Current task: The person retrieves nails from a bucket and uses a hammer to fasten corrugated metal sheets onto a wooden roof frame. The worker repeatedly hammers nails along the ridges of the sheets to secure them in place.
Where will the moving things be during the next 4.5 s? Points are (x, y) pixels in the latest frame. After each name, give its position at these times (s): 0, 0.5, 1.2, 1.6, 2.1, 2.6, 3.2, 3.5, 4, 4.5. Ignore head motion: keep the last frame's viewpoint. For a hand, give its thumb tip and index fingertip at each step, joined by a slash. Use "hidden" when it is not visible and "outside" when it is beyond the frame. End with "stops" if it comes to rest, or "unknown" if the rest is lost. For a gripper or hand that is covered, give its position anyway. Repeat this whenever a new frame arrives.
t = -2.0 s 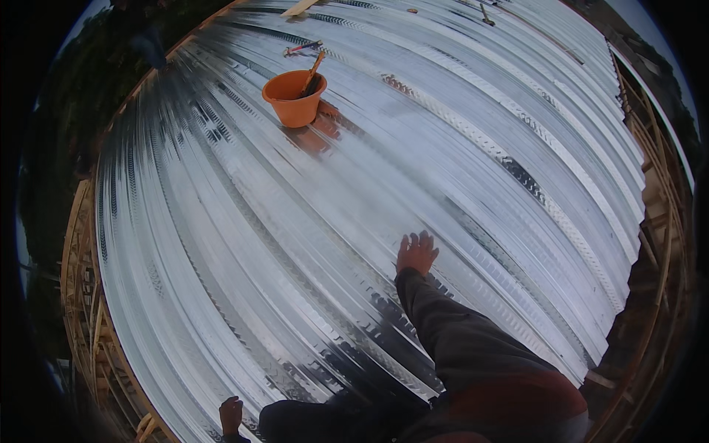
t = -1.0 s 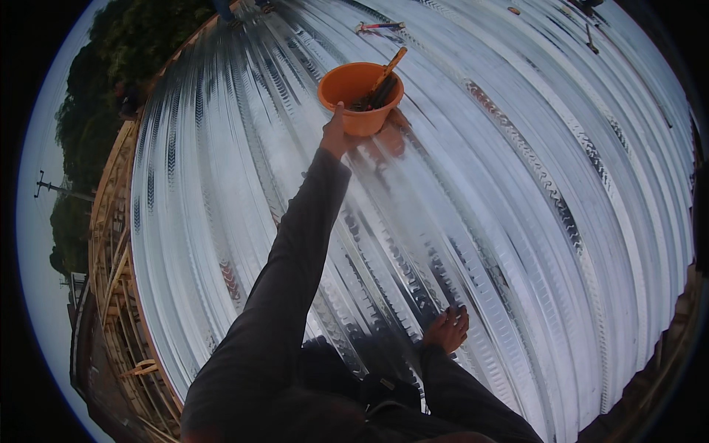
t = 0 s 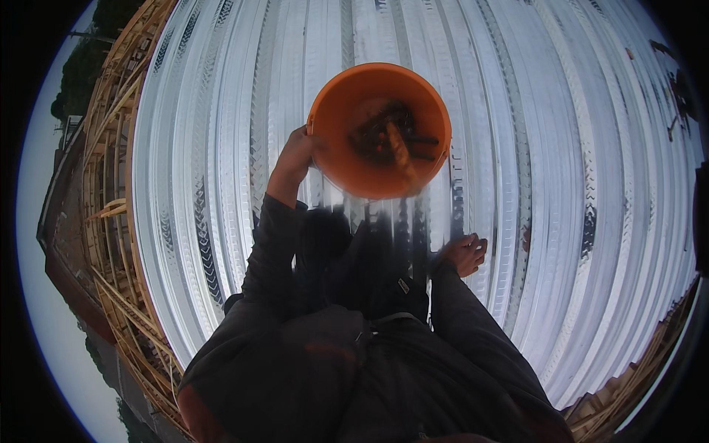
orange plastic bucket: (379, 131) (382, 137) (383, 140) (383, 140) (383, 140) (394, 137) (364, 194) (381, 129) (419, 127) (386, 133)
wooden-handled hatchet hammer: (399, 150) (409, 145) (410, 99) (191, 172) (163, 340) (194, 315) (220, 297) (222, 293) (231, 283) (225, 291)
small bunch of steel nails: hidden hidden (366, 153) (366, 153) hidden hidden hidden hidden (421, 130) (389, 139)
left hand: (326, 142)/(330, 134) (359, 99)/(360, 83) (424, 100)/(414, 101) (137, 218)/(141, 203) (166, 354)/(166, 350) (200, 316)/(202, 313) (220, 300)/(221, 297) (221, 294)/(223, 290) (229, 284)/(230, 281) (224, 294)/(225, 291)
right hand: (471, 238)/(476, 239) (475, 235)/(478, 235) (475, 236)/(479, 236) (478, 238)/(481, 238) (486, 218)/(501, 212) (395, 133)/(401, 121) (387, 188)/(386, 167) (420, 133)/(417, 125) (409, 153)/(410, 143) (378, 153)/(377, 147)

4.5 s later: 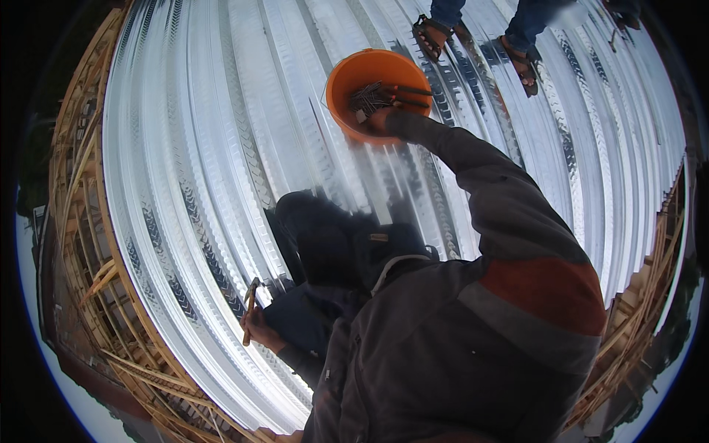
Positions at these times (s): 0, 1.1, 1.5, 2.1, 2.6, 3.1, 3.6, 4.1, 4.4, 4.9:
wooden-handled hatchet hammer: (250, 307) (253, 302) (249, 296) (247, 292) (254, 297) (256, 299) (264, 407) (337, 398) (341, 412) (355, 421)
small bunch of steel nails: (370, 104) (356, 96) hidden hidden hidden hidden hidden hidden hidden hidden
left hand: (247, 314)/(246, 312) (252, 310)/(252, 309) (249, 292)/(249, 289) (248, 286)/(251, 285) (251, 293)/(250, 286) (249, 301)/(249, 293) (274, 408)/(251, 400) (344, 389)/(343, 389) (349, 409)/(349, 407) (365, 422)/(362, 423)
right hand: (363, 119)/(359, 116) (350, 83)/(347, 76) (315, 65)/(310, 61) (315, 68)/(310, 64) (350, 74)/(345, 67) (325, 161)/(316, 145) (347, 130)/(340, 128) (348, 108)/(347, 106) (317, 154)/(319, 149) (241, 231)/(243, 221)

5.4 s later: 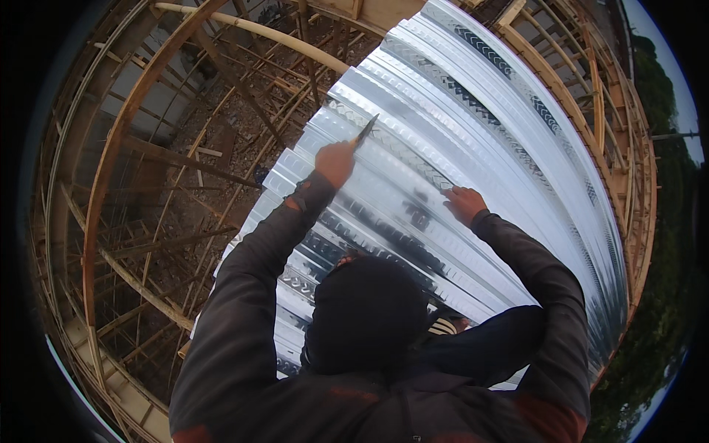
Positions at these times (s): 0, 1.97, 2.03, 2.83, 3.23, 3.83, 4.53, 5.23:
wooden-handled hatchet hammer: (359, 140) (367, 137) (358, 138) (355, 147) (381, 163) (390, 159) (372, 158) (340, 179)
small bunch of steel nails: (445, 192) (392, 190) (390, 189) (387, 186) (406, 186) (402, 183) (399, 181) (377, 176)
left hand: (348, 154)/(345, 151) (342, 162)/(354, 142) (336, 162)/(346, 142) (337, 164)/(349, 144) (362, 175)/(377, 160) (366, 172)/(382, 159) (355, 172)/(362, 159) (334, 205)/(329, 200)
right hand: (445, 201)/(442, 192) (387, 192)/(397, 184) (387, 192)/(396, 184) (389, 187)/(393, 182) (403, 188)/(405, 185) (394, 198)/(394, 191) (392, 182)/(392, 177) (384, 182)/(385, 177)

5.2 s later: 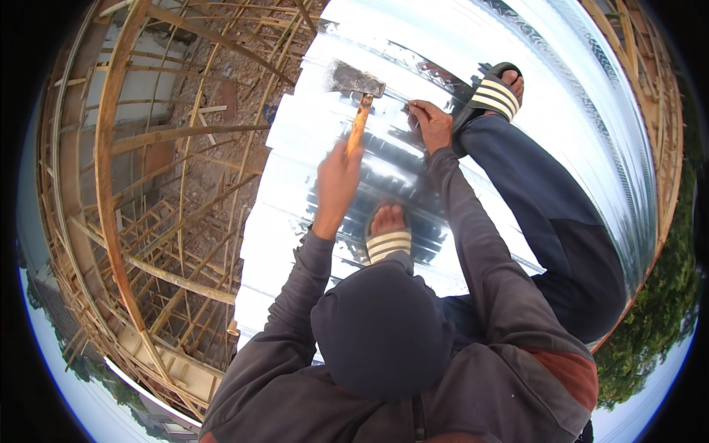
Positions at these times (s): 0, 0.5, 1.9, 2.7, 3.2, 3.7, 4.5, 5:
wooden-handled hatchet hammer: (360, 115) (387, 120) (392, 116) (385, 119) (384, 117) (369, 117) stops
left hand: (358, 150)/(351, 143) (379, 153)/(369, 149) (382, 145)/(372, 140) (384, 144)/(373, 142) (384, 145)/(373, 143) (370, 145)/(360, 143) (368, 150)/(359, 148) (371, 144)/(362, 145)

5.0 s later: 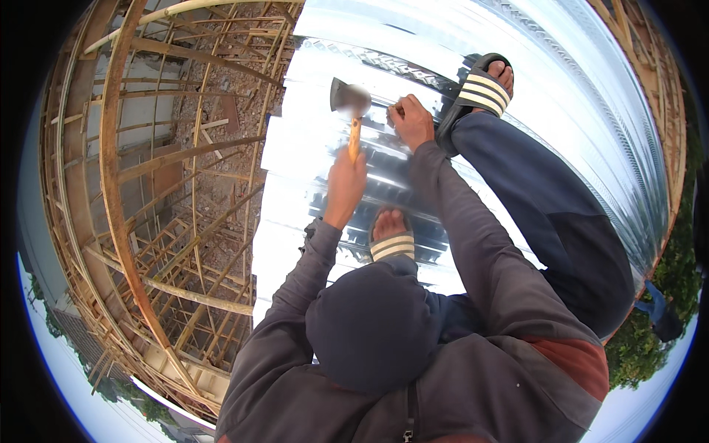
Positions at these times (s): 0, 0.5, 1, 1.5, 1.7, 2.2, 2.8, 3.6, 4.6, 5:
wooden-handled hatchet hammer: (354, 128) (357, 130) (357, 126) (358, 123) (357, 124) (357, 128) (360, 134) (364, 132) (388, 127) (394, 122)
small bunch of steel nails: (398, 109) (400, 113) (406, 115) (394, 107) (404, 107) (433, 109) (436, 108) (430, 96) (496, 73) (508, 78)
left hand: (361, 155)/(354, 156) (365, 154)/(357, 160) (367, 152)/(359, 157) (369, 149)/(361, 155) (369, 150)/(361, 155) (366, 153)/(358, 160) (369, 159)/(363, 167) (363, 161)/(352, 164) (374, 148)/(355, 151) (375, 151)/(355, 156)
right hand: (390, 110)/(398, 113) (392, 109)/(399, 112) (399, 112)/(406, 117) (398, 104)/(410, 107) (444, 87)/(449, 94) (428, 104)/(432, 113) (430, 106)/(438, 106) (434, 92)/(431, 90) (507, 71)/(497, 65) (519, 78)/(509, 72)

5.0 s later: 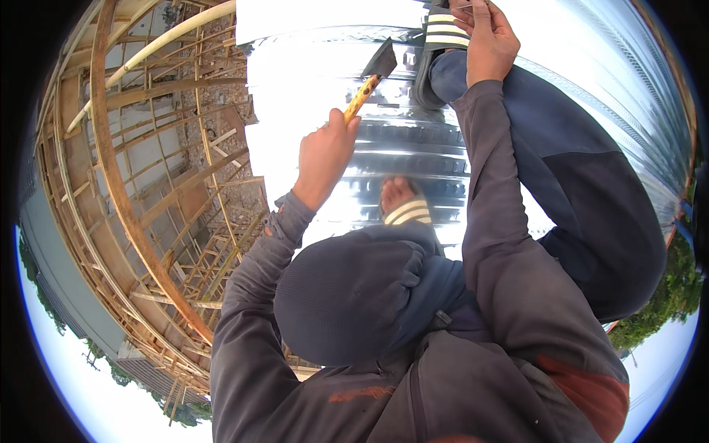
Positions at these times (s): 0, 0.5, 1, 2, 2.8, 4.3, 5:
wooden-handled hatchet hammer: (366, 90) (360, 101) (350, 97) (354, 95) (326, 93) (334, 115) (366, 101)
small bunch of steel nails: (468, 6) (465, 8) (471, 9) (457, 11) (388, 66) (382, 74) (382, 84)
left hand: (356, 125)/(337, 137) (356, 119)/(337, 126) (346, 122)/(326, 129) (355, 120)/(337, 130) (335, 115)/(325, 137) (348, 132)/(350, 148) (368, 130)/(356, 139)
right hand: (479, 2)/outside (482, 3)/(468, 0) (487, 4)/(472, 0) (468, 10)/(461, 5) (386, 68)/(386, 63) (383, 73)/(382, 70) (376, 88)/(377, 82)

